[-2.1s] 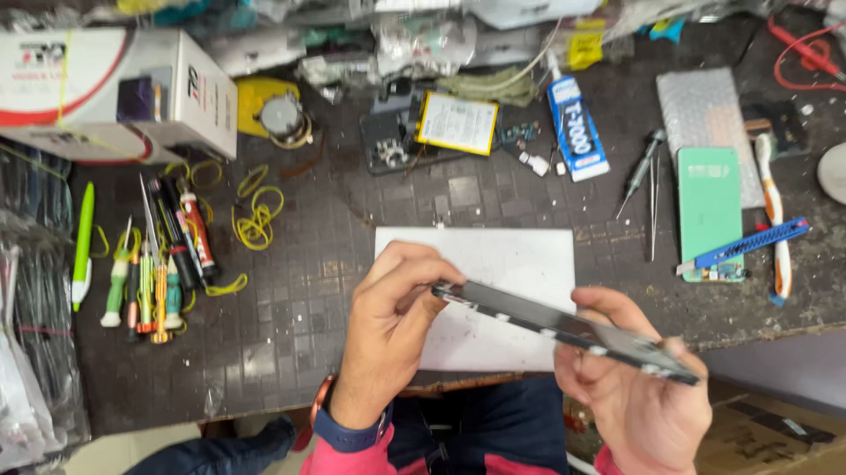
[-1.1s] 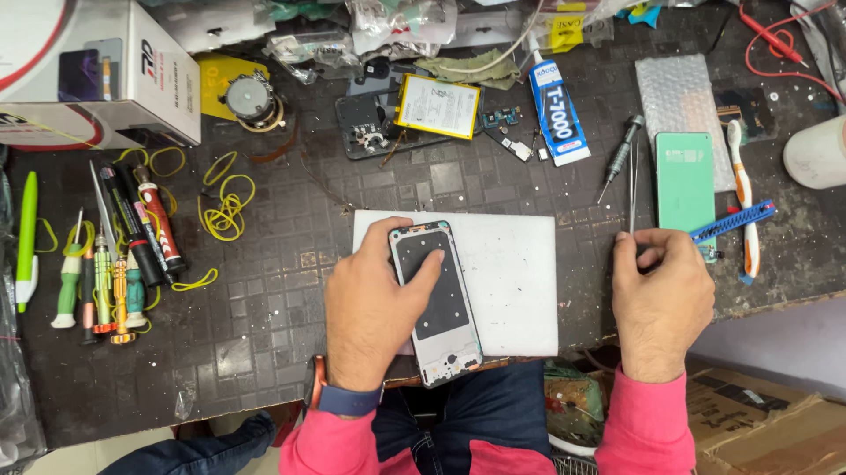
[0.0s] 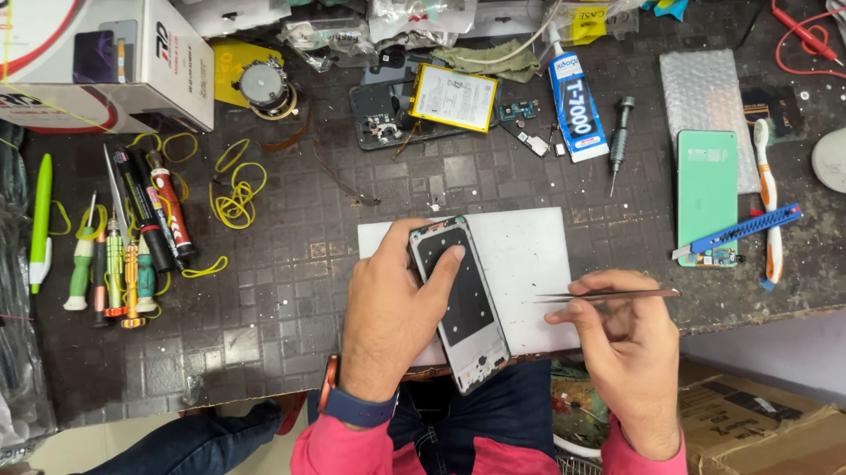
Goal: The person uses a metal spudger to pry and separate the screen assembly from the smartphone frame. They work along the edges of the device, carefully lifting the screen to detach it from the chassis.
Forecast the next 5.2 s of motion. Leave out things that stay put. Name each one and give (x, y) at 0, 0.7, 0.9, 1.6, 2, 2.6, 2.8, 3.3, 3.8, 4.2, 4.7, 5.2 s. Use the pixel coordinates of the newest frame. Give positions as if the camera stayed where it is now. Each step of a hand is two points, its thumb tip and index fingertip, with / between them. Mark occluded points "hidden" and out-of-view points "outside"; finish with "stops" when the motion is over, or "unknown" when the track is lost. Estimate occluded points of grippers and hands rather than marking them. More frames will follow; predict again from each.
smartphone frame: (459, 303) (468, 282) (467, 282) (468, 281) (470, 282) (462, 271) (461, 268) (469, 286) stops
metal tweezers: (605, 297) (585, 344) (584, 353) (743, 217) (699, 238) (533, 316) (501, 310) (587, 281) (569, 307) (571, 350) (553, 352) (552, 300)
blue utility knife: (739, 231) (739, 231) (739, 231) (748, 222) (761, 265) (439, 378) (310, 385) hidden hidden hidden hidden hidden
left hand: (457, 250)/(434, 229) (468, 233)/(443, 211) (469, 231)/(443, 209) (467, 230)/(441, 206) (470, 231)/(444, 209) stops
right hand: (578, 303)/(593, 282) (549, 327)/(569, 320) (545, 332)/(567, 329) (735, 240)/(746, 223) (766, 283)/(767, 284) (484, 361)/(462, 347) (481, 373)/(463, 330) (573, 284)/(578, 271) (548, 304)/(570, 294) (535, 327)/(545, 321) (521, 318)/(527, 311) (525, 297)/(522, 289)

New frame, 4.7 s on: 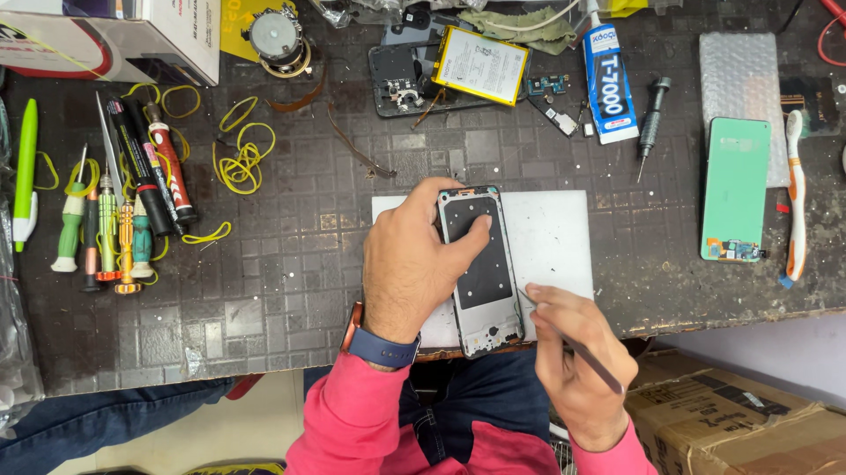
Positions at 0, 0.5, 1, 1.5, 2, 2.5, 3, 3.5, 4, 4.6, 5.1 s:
smartphone frame: (481, 272) (481, 270) (481, 270) (480, 271) (484, 280) (482, 295) stops
metal tweezers: (576, 344) (579, 291) (570, 266) (566, 241) (630, 270) (621, 287) (579, 303) (583, 302) (580, 304) (585, 299) (590, 308)
left hand: (484, 219)/(461, 193) (485, 219)/(462, 192) (482, 217)/(458, 189) (484, 217)/(463, 192) (483, 229)/(455, 201) (482, 244)/(451, 217) stops
right hand: (536, 306)/(545, 300) (542, 284)/(540, 276) (538, 267)/(535, 260) (526, 245)/(531, 241) (592, 269)/(572, 262) (571, 282)/(579, 265) (548, 297)/(557, 286) (548, 294)/(556, 285) (539, 283)/(542, 280) (547, 283)/(552, 277) (544, 289)/(552, 283)

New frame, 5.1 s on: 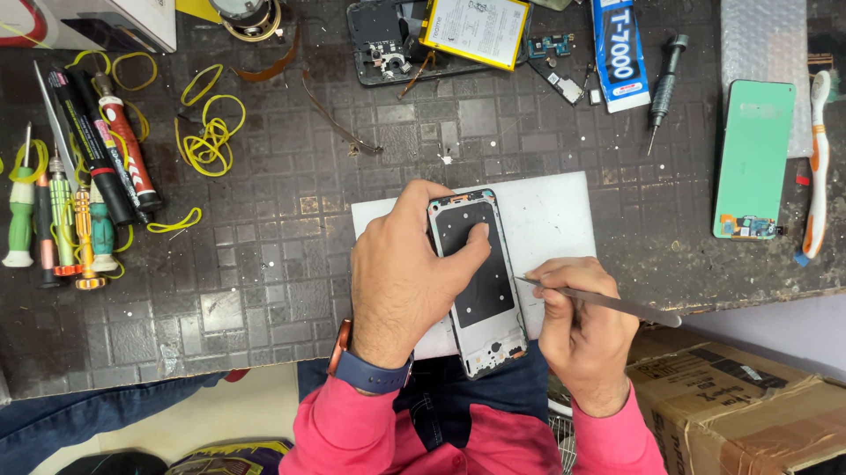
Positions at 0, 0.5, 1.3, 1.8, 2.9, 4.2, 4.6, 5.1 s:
metal tweezers: (598, 300) (600, 293) (567, 349) (654, 338) (604, 385) (571, 386) (573, 384) (573, 356)
right hand: (548, 279)/(556, 271) (548, 278)/(557, 270) (528, 290)/(532, 286) (590, 305)/(596, 295) (547, 340)/(575, 341) (528, 319)/(544, 320) (530, 315)/(543, 316) (529, 297)/(537, 296)

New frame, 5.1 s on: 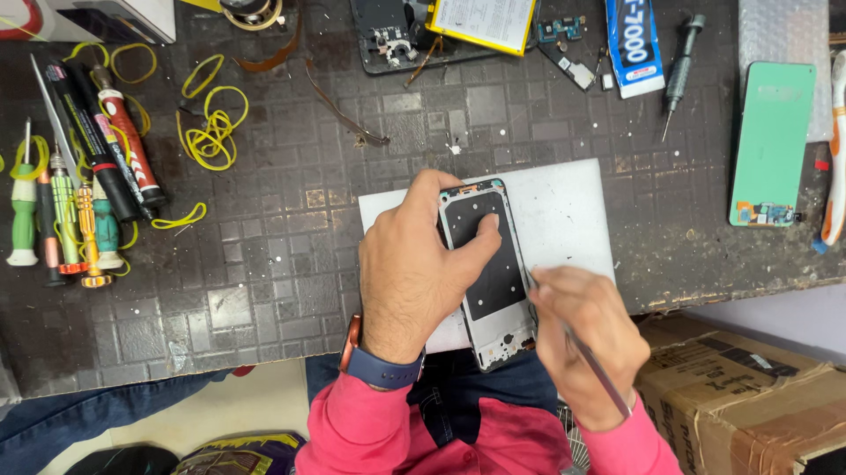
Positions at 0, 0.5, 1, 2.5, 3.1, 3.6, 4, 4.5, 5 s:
smartphone frame: (488, 274) (487, 275) (487, 276) (450, 291) (445, 285) stops
metal tweezers: (586, 352) (583, 336) (638, 313) (655, 279) (621, 314) (604, 321) (604, 317) (607, 286) (571, 254)
left hand: (492, 219)/(457, 191) (492, 217)/(456, 189) (490, 217)/(457, 193) (499, 324)/(412, 246) (480, 313)/(428, 250) (479, 310)/(425, 251) stops
right hand: (540, 293)/(548, 292) (539, 278)/(540, 275) (575, 277)/(588, 266) (600, 260)/(612, 253) (566, 291)/(572, 283) (551, 289)/(558, 285) (546, 275)/(551, 271) (556, 281)/(552, 275) (549, 268)/(547, 263)

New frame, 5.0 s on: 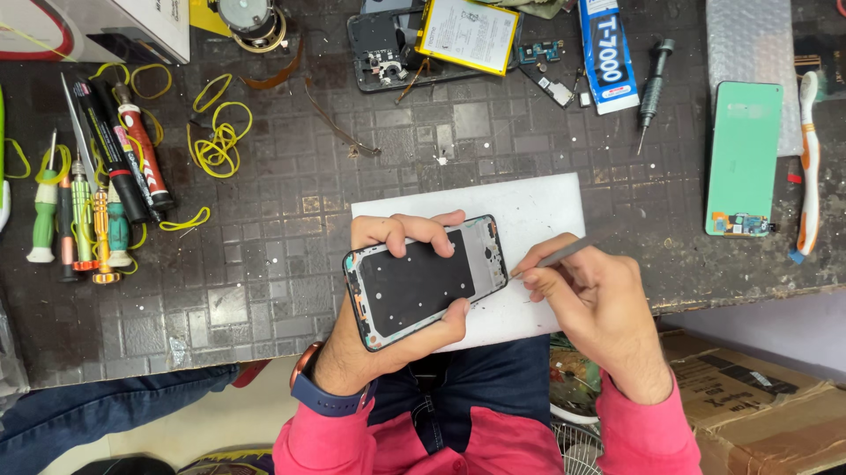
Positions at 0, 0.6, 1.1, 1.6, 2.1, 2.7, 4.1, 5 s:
metal tweezers: (553, 257) (550, 257) (611, 221) (602, 251) (588, 262) (577, 261) (570, 301) (573, 240)
right hand: (532, 271)/(530, 266) (528, 271)/(532, 270) (556, 247)/(546, 248) (554, 250)/(560, 241) (545, 260)/(552, 256) (543, 263)/(553, 256) (526, 270)/(531, 265) (520, 234)/(521, 230)

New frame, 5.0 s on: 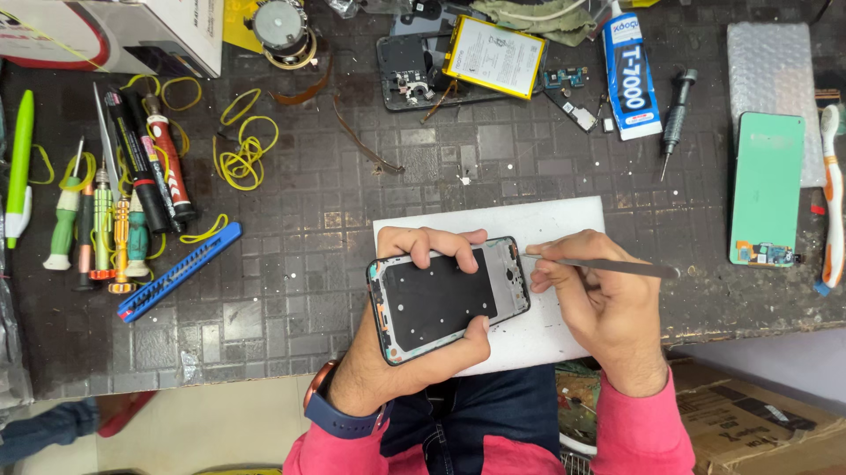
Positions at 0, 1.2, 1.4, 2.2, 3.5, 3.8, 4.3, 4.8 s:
smartphone frame: (449, 298) (458, 279) (482, 295) (483, 321) (483, 316) stops
metal tweezers: (601, 264) (611, 244) (617, 241) (620, 218) (584, 275) (585, 284) (577, 267) (581, 265)
left hand: (480, 324)/(432, 264) (466, 259)/(473, 252) (493, 272)/(476, 228) (498, 294)/(461, 265) (494, 284)/(470, 254) stops
right hand: (546, 257)/(547, 252) (559, 242)/(561, 235) (562, 241)/(563, 234) (580, 235)/(565, 231) (531, 284)/(540, 275) stops

